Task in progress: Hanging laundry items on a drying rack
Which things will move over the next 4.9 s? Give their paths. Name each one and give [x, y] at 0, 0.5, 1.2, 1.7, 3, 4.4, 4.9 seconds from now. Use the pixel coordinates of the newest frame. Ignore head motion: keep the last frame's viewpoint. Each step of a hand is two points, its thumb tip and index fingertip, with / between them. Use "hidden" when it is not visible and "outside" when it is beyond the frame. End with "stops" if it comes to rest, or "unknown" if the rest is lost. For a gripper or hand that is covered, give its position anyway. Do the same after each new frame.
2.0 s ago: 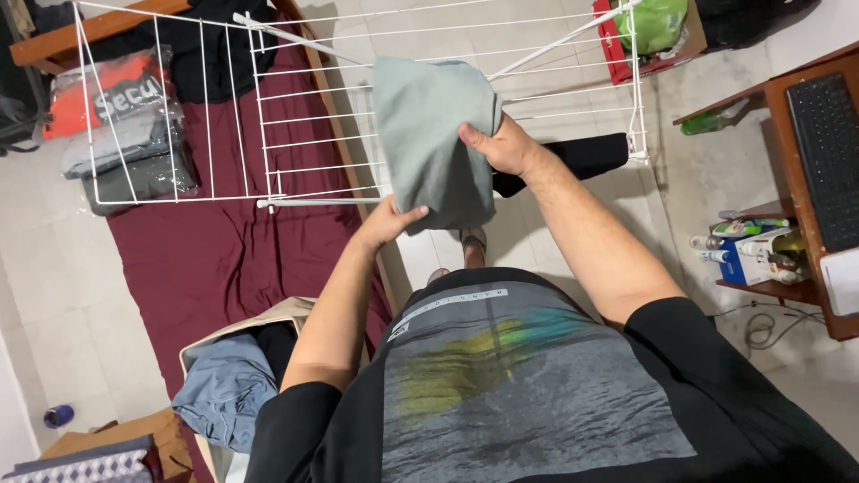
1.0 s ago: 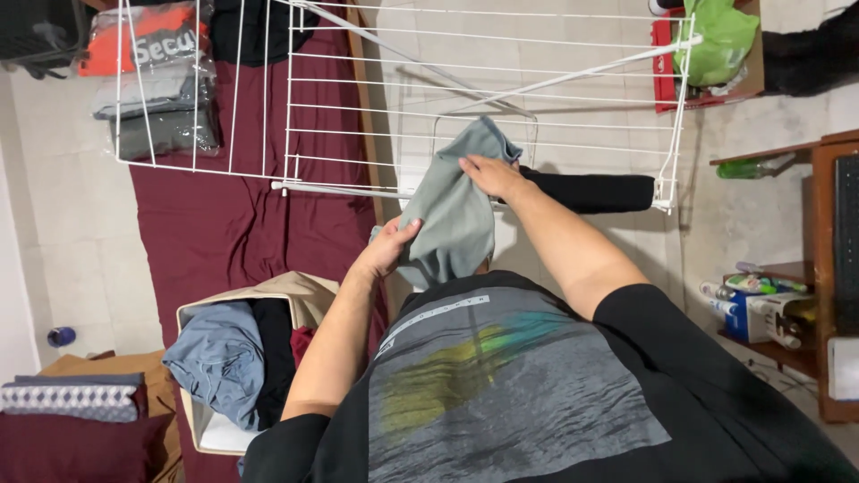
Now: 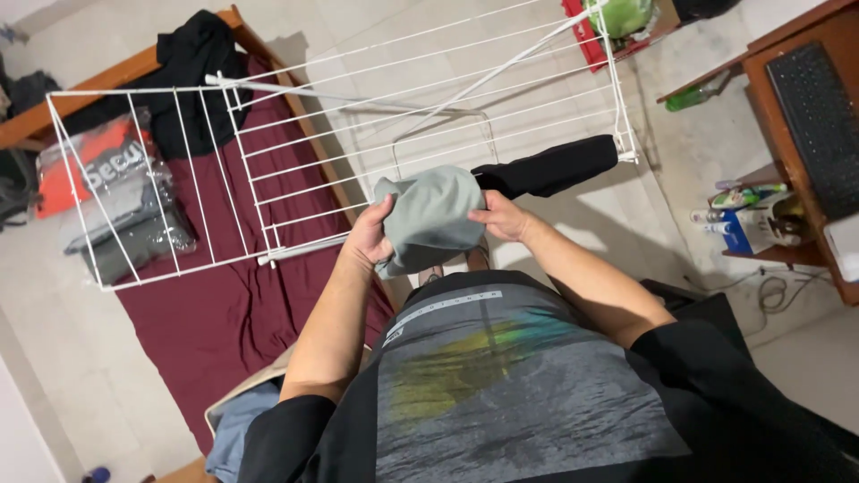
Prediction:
gray-green garment: [431, 215] [432, 205] [420, 199] [437, 205] [431, 202] [454, 241] [454, 241]
left hand: [396, 197]/[407, 198] [394, 190]/[403, 185] [387, 189]/[391, 183] [406, 210]/[404, 204] [387, 218]/[381, 215] [619, 314]/[616, 320] [630, 385]/[628, 387]
right hand: [462, 218]/[453, 200] [460, 229]/[452, 196] [460, 234]/[460, 226] [473, 216]/[469, 211] [491, 180]/[493, 162] [715, 344]/[719, 330] [706, 381]/[702, 369]

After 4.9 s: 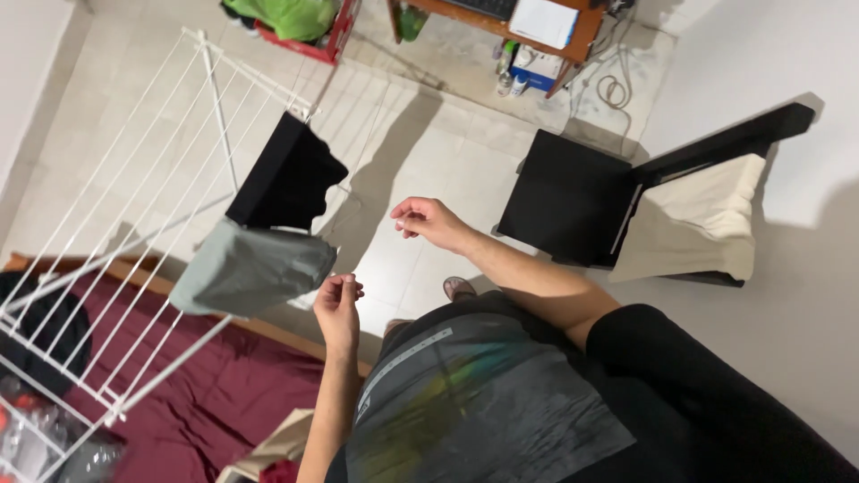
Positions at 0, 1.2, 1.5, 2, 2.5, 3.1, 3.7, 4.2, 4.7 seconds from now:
dark red garment: hidden outside outside outside outside [278, 447] [383, 401] [441, 379] [493, 384]
left hand: [350, 277]/[352, 279] outside outside outside outside outside/[249, 476] [332, 393]/[340, 395] [391, 350]/[394, 354] [458, 329]/[462, 335]
right hand: [400, 223]/[395, 217] [263, 474]/[260, 469] outside outside outside [303, 443]/[294, 438] [396, 356]/[384, 350] [456, 351]/[450, 323] [502, 318]/[492, 312]

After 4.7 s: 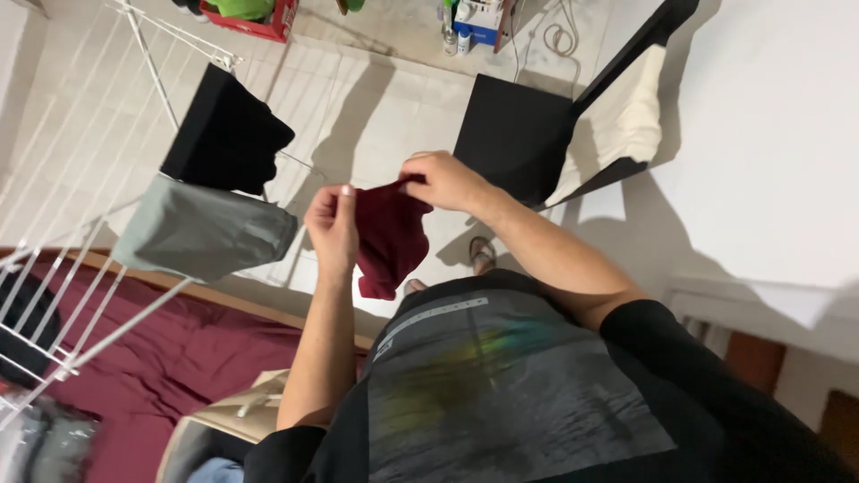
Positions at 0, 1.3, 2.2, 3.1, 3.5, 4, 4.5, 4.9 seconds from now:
dark red garment: [389, 236] [427, 226] [453, 252] [440, 242] [448, 242] [448, 227] [446, 244] [439, 246]
left hand: [349, 184]/[355, 190] [379, 178]/[381, 180] [437, 222]/[403, 195] [424, 218]/[421, 217] [410, 209]/[414, 207] [417, 207]/[425, 209] [445, 242]/[436, 240] [414, 221]/[414, 215]
right hand: [406, 186]/[395, 180] [436, 214]/[436, 203] [432, 209]/[424, 215] [442, 199]/[435, 191] [461, 195]/[442, 196] [442, 229]/[432, 204] [454, 192]/[442, 197] [449, 242]/[447, 233]

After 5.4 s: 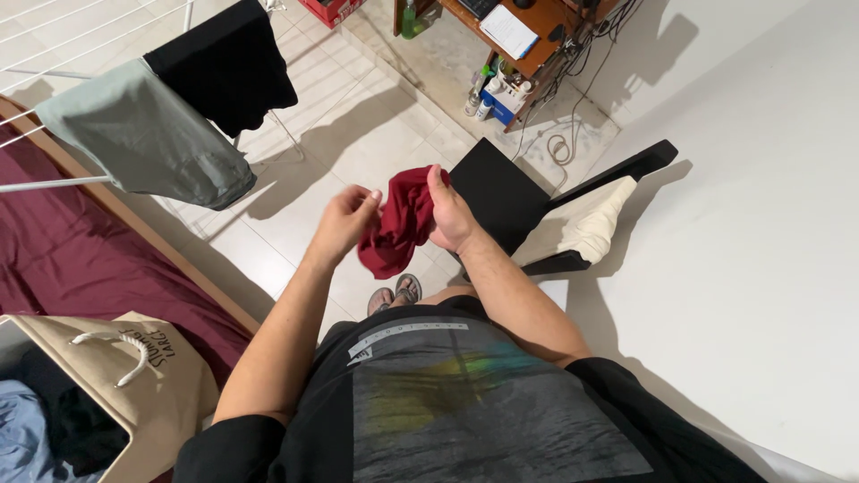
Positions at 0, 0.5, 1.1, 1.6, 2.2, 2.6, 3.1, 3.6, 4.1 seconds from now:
dark red garment: [400, 223] [415, 211] [415, 206] [400, 216] [406, 216] [420, 202] [413, 195] [407, 216] [402, 212]
left hand: [383, 196]/[383, 206] [381, 200]/[383, 199] [399, 227]/[393, 212] [369, 178]/[380, 178] [367, 183]/[356, 184] [387, 197]/[400, 216] [392, 214]/[387, 205] [381, 204]/[391, 199] [382, 207]/[366, 196]
right hand: [434, 168]/[400, 181] [402, 204]/[402, 175] [432, 170]/[423, 168] [399, 216]/[401, 182] [431, 164]/[421, 173] [409, 195]/[414, 162] [421, 176]/[425, 153] [388, 236]/[390, 186] [415, 179]/[413, 168]

